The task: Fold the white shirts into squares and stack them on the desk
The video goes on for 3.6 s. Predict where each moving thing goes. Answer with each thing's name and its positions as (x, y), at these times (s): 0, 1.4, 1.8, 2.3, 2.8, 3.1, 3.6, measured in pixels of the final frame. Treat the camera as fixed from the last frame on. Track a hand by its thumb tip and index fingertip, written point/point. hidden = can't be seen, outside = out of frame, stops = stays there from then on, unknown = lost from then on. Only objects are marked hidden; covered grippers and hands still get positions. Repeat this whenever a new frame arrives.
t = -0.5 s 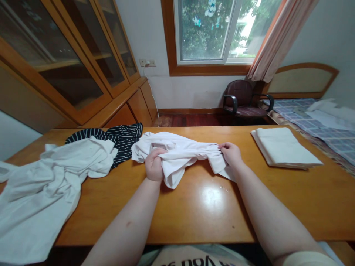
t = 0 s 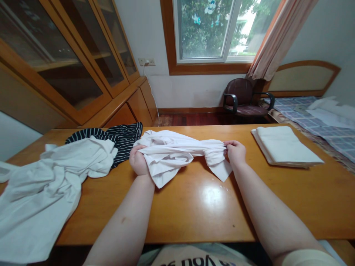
crumpled white shirt: (177, 152) (177, 153) (174, 154) (174, 153) (180, 163) (194, 182) (192, 196)
left hand: (142, 152)/(146, 149) (172, 150)/(174, 150) (135, 144)/(137, 142) (156, 145)/(130, 134) (174, 159)/(175, 151) (188, 169)/(192, 162) (187, 176)/(193, 161)
right hand: (227, 147)/(224, 144) (218, 143)/(222, 150) (227, 140)/(230, 148) (213, 147)/(217, 147) (223, 142)/(222, 142) (209, 150)/(207, 144) (199, 172)/(197, 171)

